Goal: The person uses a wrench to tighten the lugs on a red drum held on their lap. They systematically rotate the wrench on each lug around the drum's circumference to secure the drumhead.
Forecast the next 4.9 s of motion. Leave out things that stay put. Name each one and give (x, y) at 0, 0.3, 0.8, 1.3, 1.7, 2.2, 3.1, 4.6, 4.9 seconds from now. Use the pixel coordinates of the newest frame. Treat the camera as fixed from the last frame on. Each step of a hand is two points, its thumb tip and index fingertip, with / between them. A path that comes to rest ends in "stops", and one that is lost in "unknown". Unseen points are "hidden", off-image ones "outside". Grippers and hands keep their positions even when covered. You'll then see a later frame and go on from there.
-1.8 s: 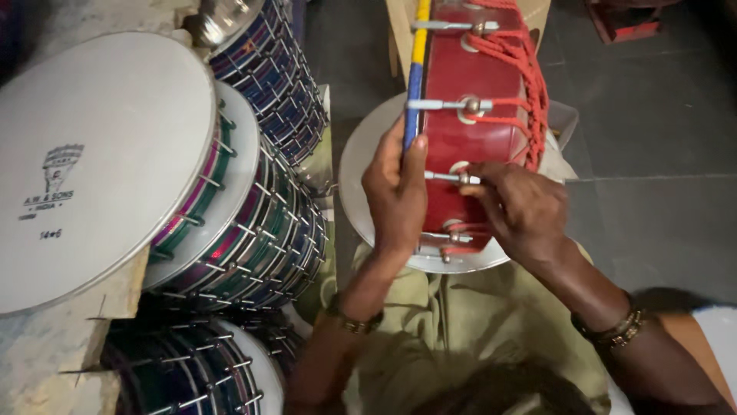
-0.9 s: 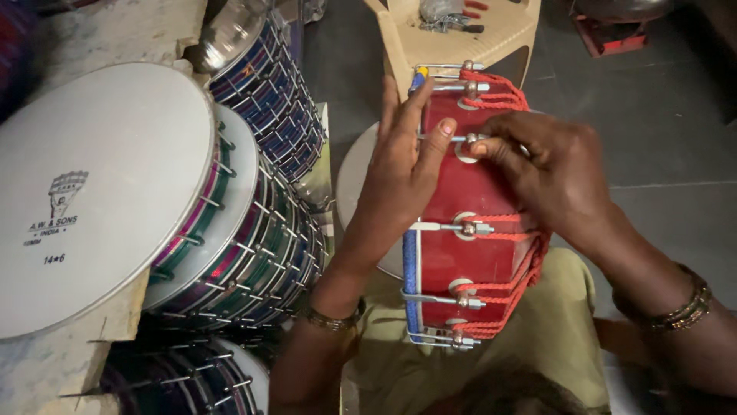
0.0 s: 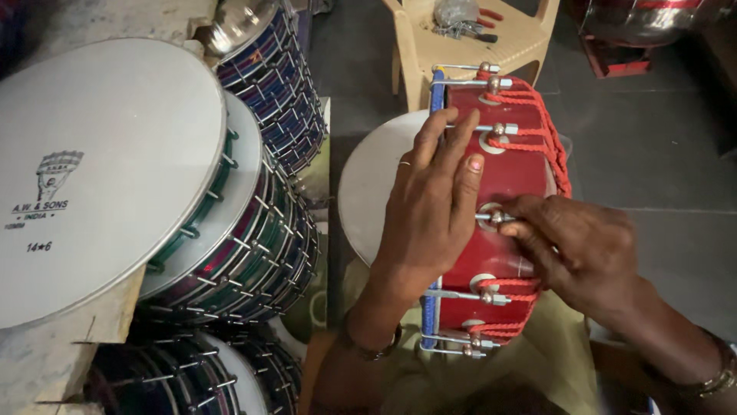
red drum with blue rim: (493, 207) (498, 201) (500, 185) (495, 174) (496, 172) (497, 169) (499, 169) (486, 161) (482, 160)
metal wrench: hidden hidden hidden hidden hidden hidden (600, 259) (552, 248) (541, 264)
left hand: (475, 160)/(471, 114) (485, 181)/(478, 124) (458, 155)/(476, 108) (465, 145)/(477, 96) (464, 144)/(476, 94) (460, 142)/(466, 97) (462, 142)/(465, 94) (462, 141)/(460, 97) (464, 144)/(460, 99)
right hand: (508, 226)/(503, 198) (516, 193)/(514, 172) (516, 224)/(513, 200) (515, 205)/(515, 188) (516, 204)/(523, 185) (530, 201)/(524, 178) (609, 217)/(590, 207) (552, 253)/(582, 245) (544, 289)/(553, 279)

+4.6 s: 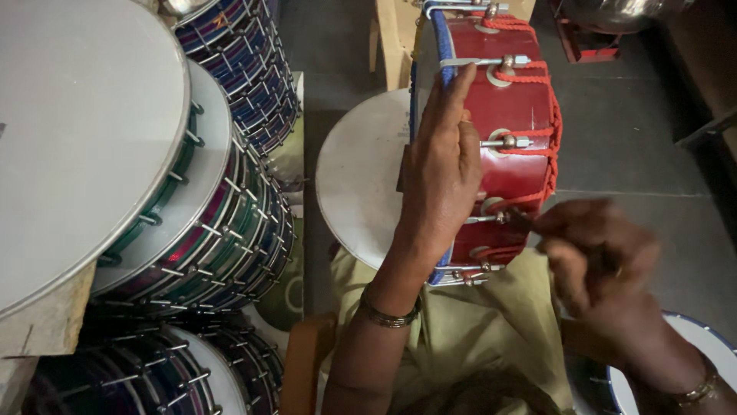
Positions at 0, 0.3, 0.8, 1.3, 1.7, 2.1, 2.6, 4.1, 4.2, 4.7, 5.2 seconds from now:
metal wrench: (558, 236) (544, 254) (598, 168) (553, 260) (556, 173) (542, 255) (557, 184) (564, 206) (555, 181) (548, 249) (556, 170)
right hand: (559, 242)/(591, 233) (547, 281)/(557, 270) (607, 157)/(612, 134) (568, 293)/(548, 252) (564, 153)/(579, 131) (544, 286)/(568, 278) (559, 165)/(571, 147) (562, 189)/(575, 172) (549, 163)/(559, 146) (549, 293)/(552, 283) (558, 150)/(563, 132)

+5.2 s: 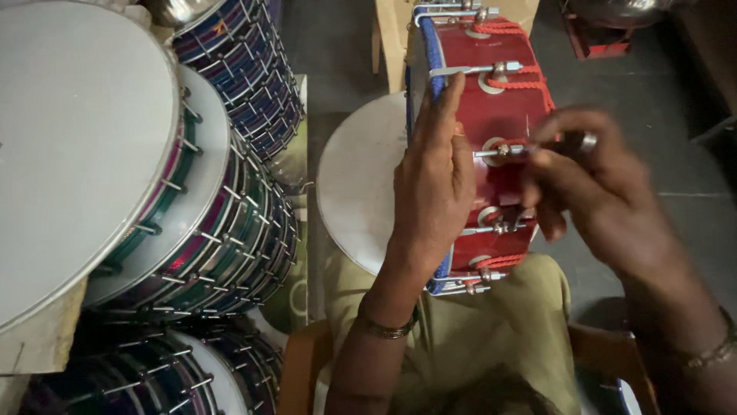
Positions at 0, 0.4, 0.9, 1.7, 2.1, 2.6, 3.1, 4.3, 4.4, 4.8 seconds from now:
metal wrench: (550, 179) (551, 253) (599, 198) (584, 190) (544, 249) (615, 197) (559, 177) (549, 101) (572, 99) (557, 177)
right hand: (552, 160)/(557, 140) (558, 283)/(572, 275) (592, 188)/(604, 168) (588, 177)/(604, 152) (552, 291)/(563, 282) (620, 195)/(633, 170) (587, 192)/(610, 180) (552, 56)/(557, 43) (586, 55)/(595, 42) (577, 176)/(586, 196)

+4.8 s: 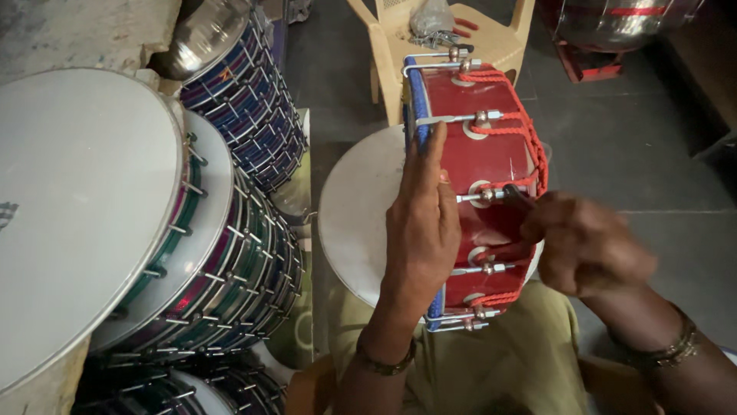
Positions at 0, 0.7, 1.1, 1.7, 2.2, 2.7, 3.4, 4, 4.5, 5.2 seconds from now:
metal wrench: (541, 213) (539, 224) (529, 139) (552, 202) (580, 203) (525, 135) (548, 147) (542, 214) (539, 120) (525, 134)
right hand: (559, 213)/(570, 230) (534, 245)/(548, 251) (533, 98)/(538, 84) (548, 185)/(561, 173) (579, 194)/(600, 168) (524, 95)/(525, 74) (541, 121)/(546, 92) (531, 226)/(546, 224) (548, 80)/(555, 46) (526, 95)/(529, 64)

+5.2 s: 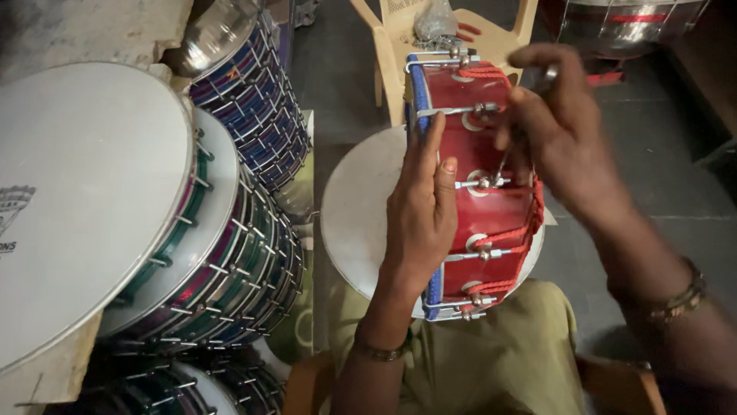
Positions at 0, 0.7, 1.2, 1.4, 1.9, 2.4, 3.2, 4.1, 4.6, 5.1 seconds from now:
red drum with blue rim: (477, 184) (475, 184) (477, 187) (477, 184) (483, 191) (482, 189) (475, 187) (522, 164) (525, 162) (518, 155)
metal wrench: (522, 129) (539, 169) (560, 194) (529, 214) (572, 117) (545, 188) (547, 186) (623, 177) (606, 142) (582, 108)
left hand: (448, 160)/(436, 114) (448, 161)/(436, 114) (448, 159)/(436, 112) (448, 161)/(434, 115) (455, 159)/(442, 111) (454, 161)/(440, 114) (448, 161)/(435, 113) (527, 263)/(487, 210) (504, 275)/(479, 228) (495, 244)/(493, 238)
right hand: (522, 91)/(525, 61) (535, 154)/(555, 133) (558, 184)/(585, 165) (517, 225)/(532, 236) (575, 96)/(596, 59) (529, 167)/(536, 153) (536, 175)/(553, 160) (637, 151)/(659, 128) (627, 110)/(639, 85) (605, 69)/(613, 44)

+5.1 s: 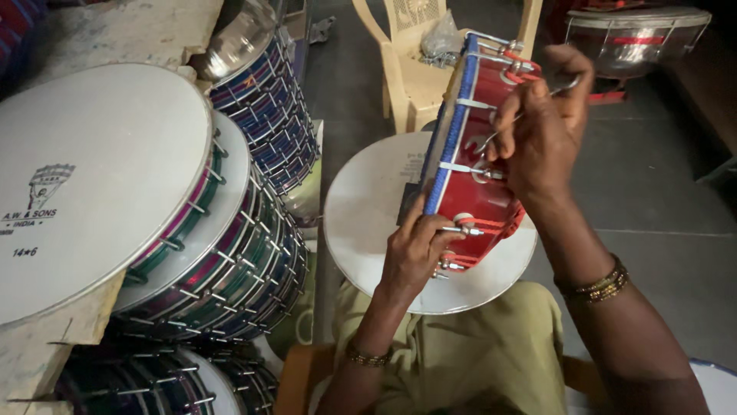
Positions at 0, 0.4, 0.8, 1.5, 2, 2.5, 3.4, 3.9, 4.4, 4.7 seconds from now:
red drum with blue rim: (479, 156) (433, 218) (426, 218) (419, 220) (423, 223) (423, 218) (430, 212) (422, 210) (425, 212) (433, 208)
metal wrench: (525, 114) (588, 129) (517, 170) (483, 143) (498, 158) (473, 123) (480, 107) (471, 147) (529, 129) (530, 266)
left hand: (457, 235)/(455, 230) (415, 226)/(406, 218) (407, 247)/(404, 235) (401, 262)/(369, 208) (399, 267)/(369, 212) (398, 262)/(370, 207) (400, 255)/(365, 199) (396, 257)/(358, 199) (398, 249)/(357, 219) (404, 251)/(375, 236)
right hand: (541, 81)/(550, 60) (605, 103)/(633, 76) (512, 162)/(549, 129) (475, 124)/(490, 90) (495, 137)/(519, 107) (467, 95)/(472, 67) (475, 77)/(487, 45) (467, 133)/(481, 103) (545, 101)/(527, 117) (550, 273)/(537, 263)

